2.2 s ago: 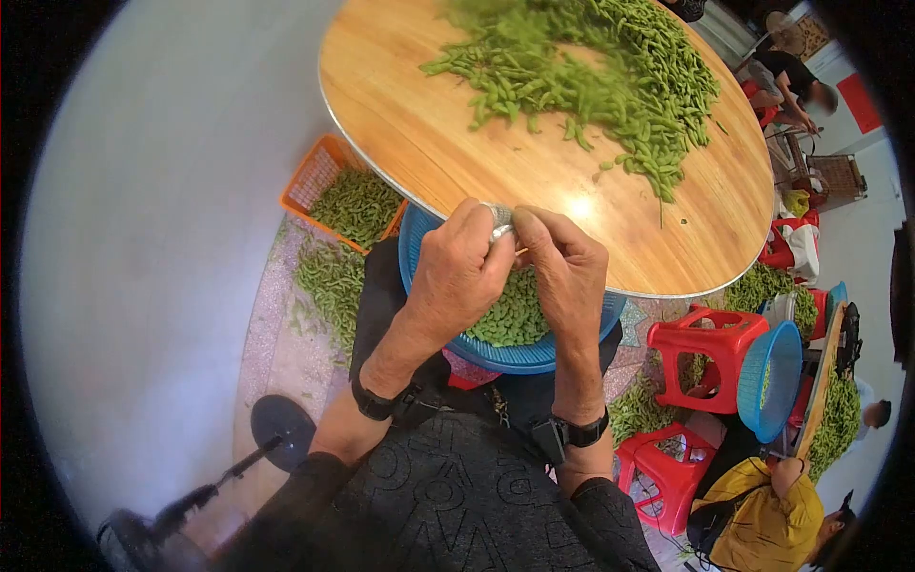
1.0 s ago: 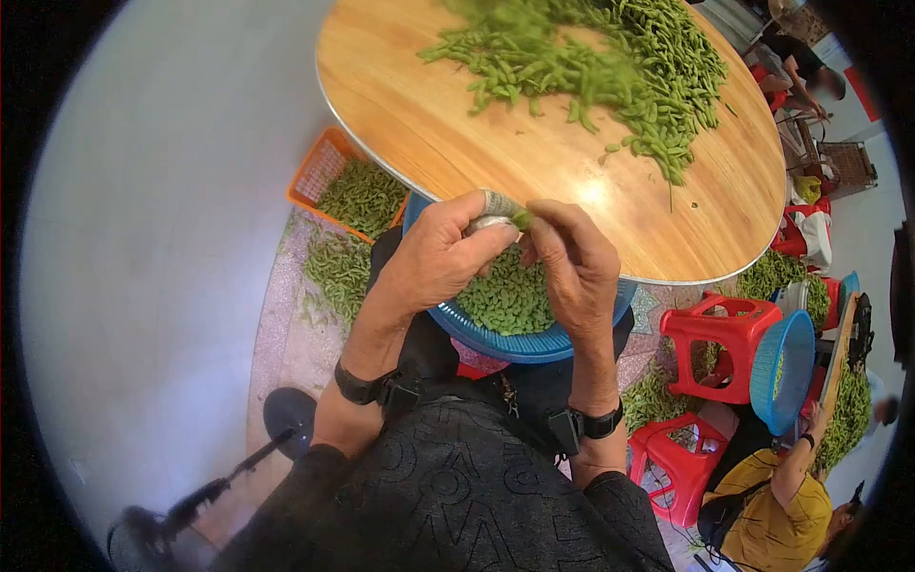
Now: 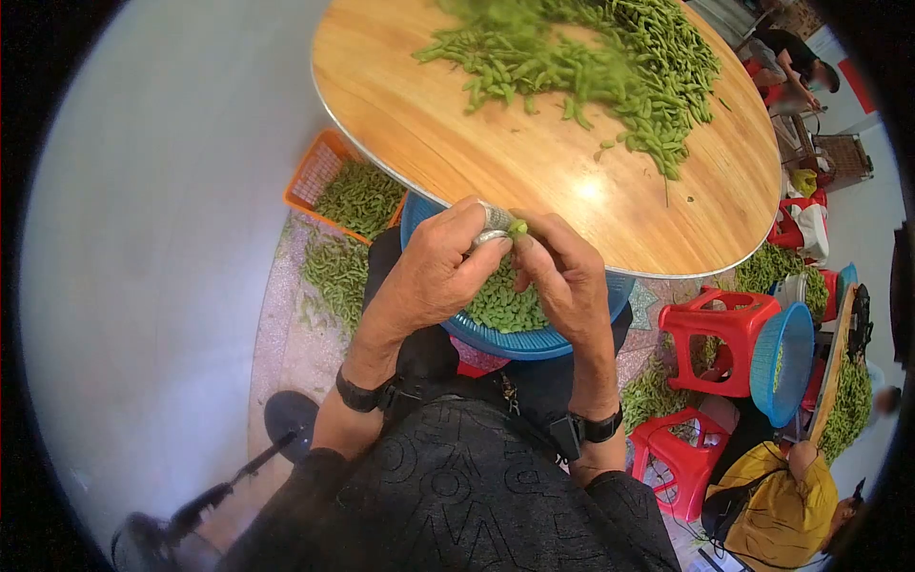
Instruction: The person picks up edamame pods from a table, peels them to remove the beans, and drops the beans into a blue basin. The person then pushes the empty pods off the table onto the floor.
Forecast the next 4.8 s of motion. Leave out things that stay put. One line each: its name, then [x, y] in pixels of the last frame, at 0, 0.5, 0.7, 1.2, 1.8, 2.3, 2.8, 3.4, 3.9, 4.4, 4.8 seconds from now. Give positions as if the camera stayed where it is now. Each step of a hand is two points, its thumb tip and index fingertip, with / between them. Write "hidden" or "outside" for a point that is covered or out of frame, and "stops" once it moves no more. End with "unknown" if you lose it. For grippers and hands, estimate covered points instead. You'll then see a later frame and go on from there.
green edamame pod: [518, 227] [412, 221] [328, 229] hidden hidden hidden hidden hidden hidden hidden hidden
green edamame pod: hidden hidden hidden hidden [599, 109] [544, 162] [544, 171] [536, 181] [532, 198] [535, 217] [536, 203]
left hand: [501, 246]/[493, 237] [404, 239]/[408, 226] [329, 242]/[333, 236] [328, 242]/[324, 247] [395, 193]/[400, 182] [533, 184]/[538, 186] [534, 188]/[538, 192] [525, 201]/[520, 201] [526, 219]/[521, 225] [518, 216]/[522, 221] [520, 224]/[513, 220]
right hand: [527, 238]/[512, 219] [552, 259]/[536, 258] [562, 281]/[558, 266] [592, 86]/[595, 92] [604, 120]/[604, 114] [549, 189]/[550, 164] [550, 199]/[552, 172] [548, 202]/[551, 176] [540, 202]/[525, 207] [548, 214]/[526, 208] [549, 196]/[525, 211]

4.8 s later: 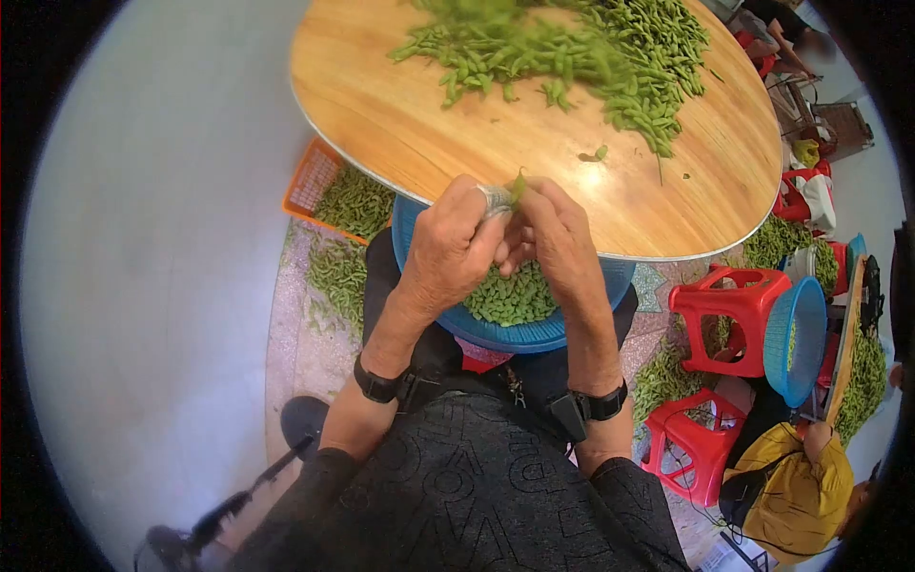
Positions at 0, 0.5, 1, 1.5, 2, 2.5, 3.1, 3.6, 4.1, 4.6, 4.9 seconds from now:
green edamame pod: [515, 193] [503, 195] [500, 201] [380, 194] hidden hidden hidden hidden hidden hidden hidden
green edamame pod: hidden hidden hidden hidden hidden hidden hidden [500, 146] [500, 160] [510, 163] [512, 166]
left hand: [499, 217]/[492, 213] [488, 217]/[488, 212] [485, 222]/[487, 226] [377, 204]/[382, 199] [317, 251]/[312, 261] [315, 240]/[317, 249] [364, 201]/[370, 196] [490, 168]/[495, 175] [492, 182]/[497, 187] [500, 187]/[504, 193] [505, 189]/[510, 190]
right hand: [526, 185]/[504, 202] [507, 208]/[497, 228] [506, 210]/[494, 216] [518, 258]/[500, 250] [581, 182]/[574, 188] [559, 68]/[570, 60] [561, 68]/[568, 66] [519, 172]/[516, 156] [513, 192]/[517, 172] [522, 197]/[528, 171] [524, 202]/[528, 174]

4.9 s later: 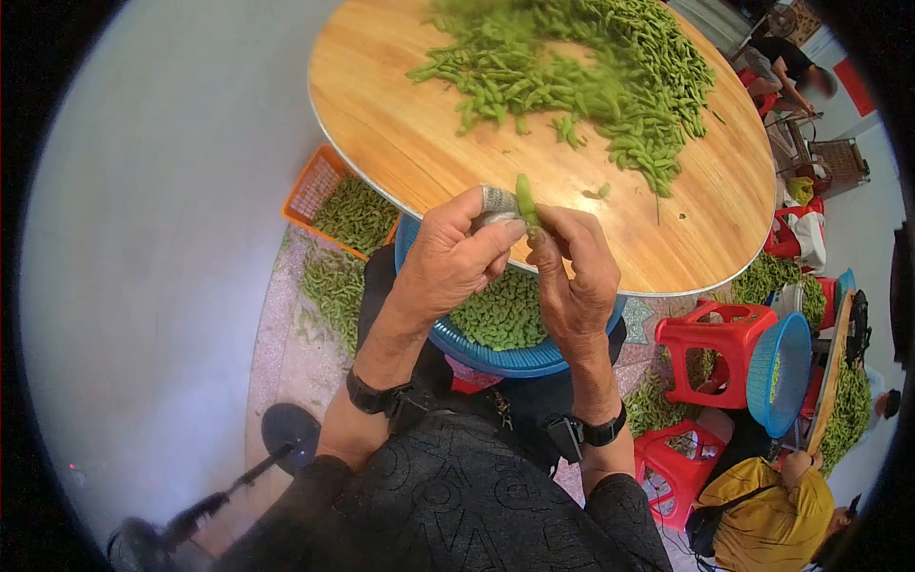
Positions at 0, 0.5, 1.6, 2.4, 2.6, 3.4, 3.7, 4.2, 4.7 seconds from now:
green edamame pod: [526, 202] [522, 208] [512, 247] [519, 265] [519, 256] [505, 264] [506, 281] [508, 304] [510, 305]
left hand: [519, 223]/[523, 224] [518, 230]/[518, 235] [495, 272]/[482, 267] [506, 278]/[502, 283] [511, 271]/[504, 275] [493, 277]/[489, 281] [493, 294]/[491, 293] [496, 306]/[494, 302] [499, 309]/[493, 310]
right hand: [534, 236]/[540, 211] [531, 241]/[529, 218] [523, 273]/[529, 271] [536, 269]/[519, 281] [528, 258]/[516, 256] [532, 309]/[528, 302] [534, 287]/[527, 286] [522, 284]/[512, 289] [526, 287]/[515, 294]

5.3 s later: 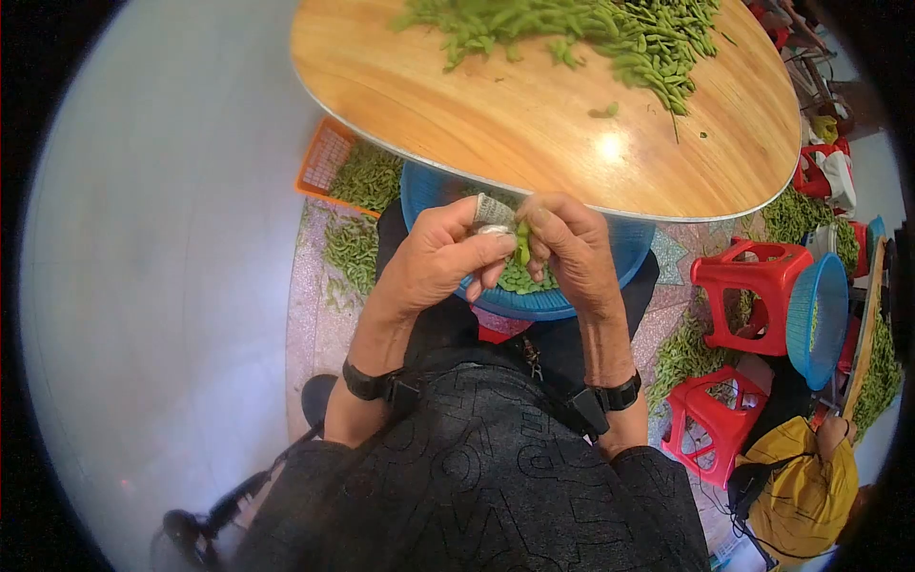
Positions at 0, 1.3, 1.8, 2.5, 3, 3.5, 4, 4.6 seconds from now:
green edamame pod: [522, 240] [503, 230] [499, 224] [495, 240] [500, 210] [497, 217] [500, 222] [497, 227]
left hand: [508, 239]/[512, 240] [487, 226]/[487, 237] [489, 230]/[490, 230] [479, 245]/[487, 240] [485, 219]/[490, 223] [486, 233]/[494, 227] [489, 245]/[496, 232] [485, 246]/[488, 238]
right hand: [534, 211]/[516, 217] [528, 218]/[506, 221] [513, 228]/[504, 209] [517, 248]/[508, 244] [504, 243]/[511, 223] [510, 241]/[512, 222] [509, 247]/[498, 238] [510, 246]/[504, 233]

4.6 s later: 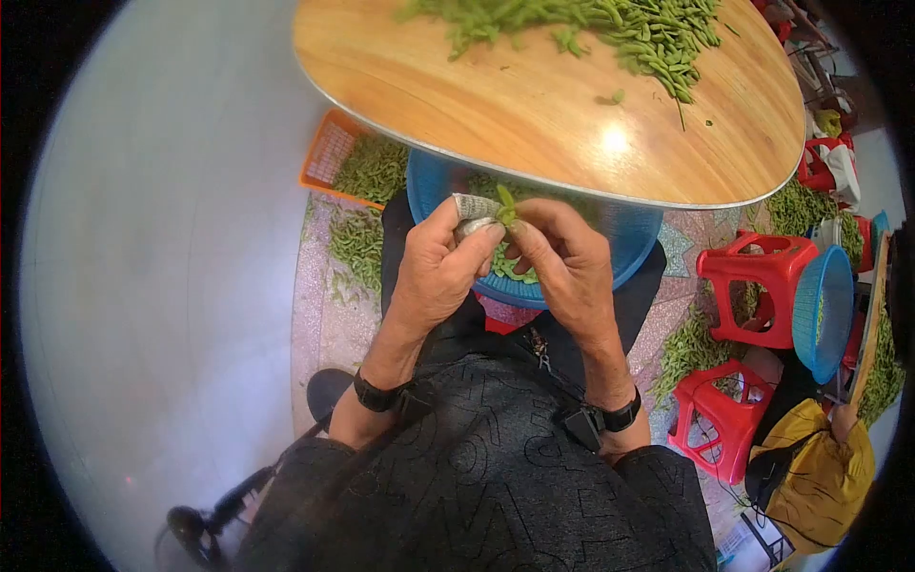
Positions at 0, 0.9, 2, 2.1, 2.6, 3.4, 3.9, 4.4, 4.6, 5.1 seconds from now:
green edamame pod: [506, 210] [502, 209] [456, 192] [370, 189] hidden hidden hidden hidden hidden hidden
green edamame pod: hidden hidden hidden hidden hidden [555, 77] [532, 123] [534, 140] [536, 144] [535, 152]
left hand: [495, 228]/[498, 221] [494, 226]/[495, 218] [437, 207]/[443, 196] [361, 204]/[365, 199] [306, 228]/[309, 230] [467, 125]/[479, 125] [509, 137]/[522, 139] [517, 150]/[527, 149] [518, 155]/[528, 156] [519, 172]/[511, 161]
right hand: [519, 229]/[514, 216] [508, 237]/[513, 219] [503, 243]/[507, 207] [518, 246]/[523, 221] [604, 57]/[607, 53] [569, 92]/[564, 87] [541, 154]/[551, 134] [540, 169]/[552, 147] [541, 171]/[553, 151] [545, 158]/[551, 141]

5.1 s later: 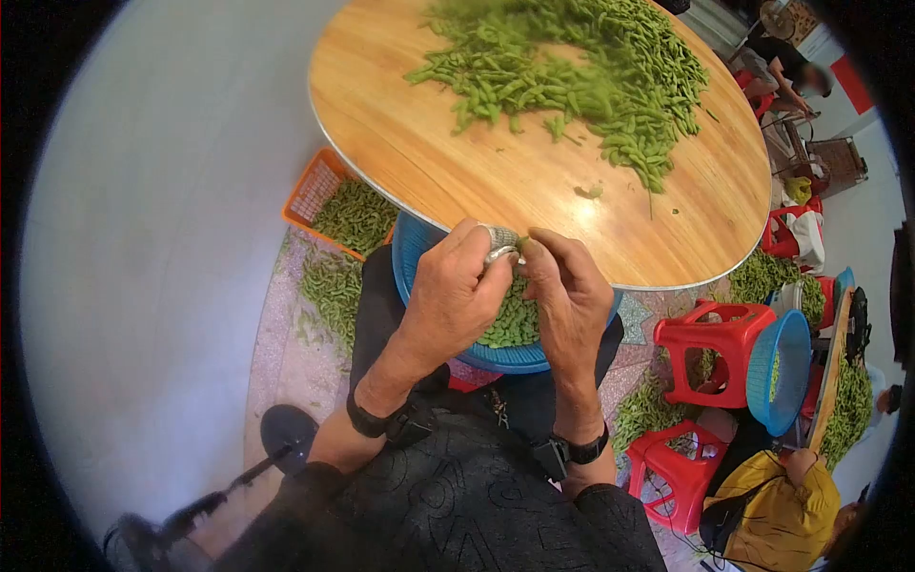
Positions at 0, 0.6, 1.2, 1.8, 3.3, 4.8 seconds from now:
green edamame pod: [522, 245] [517, 255] [502, 259] [474, 291] hidden hidden
left hand: [506, 261]/[500, 250] [509, 267]/[506, 267] [489, 256]/[494, 259] [466, 293]/[465, 297] [331, 248]/[338, 247] [489, 230]/[494, 231]
right hand: [530, 252]/[536, 235] [533, 251]/[513, 251] [518, 264]/[515, 248] [481, 287]/[476, 278] [555, 103]/[558, 94] [507, 249]/[511, 220]

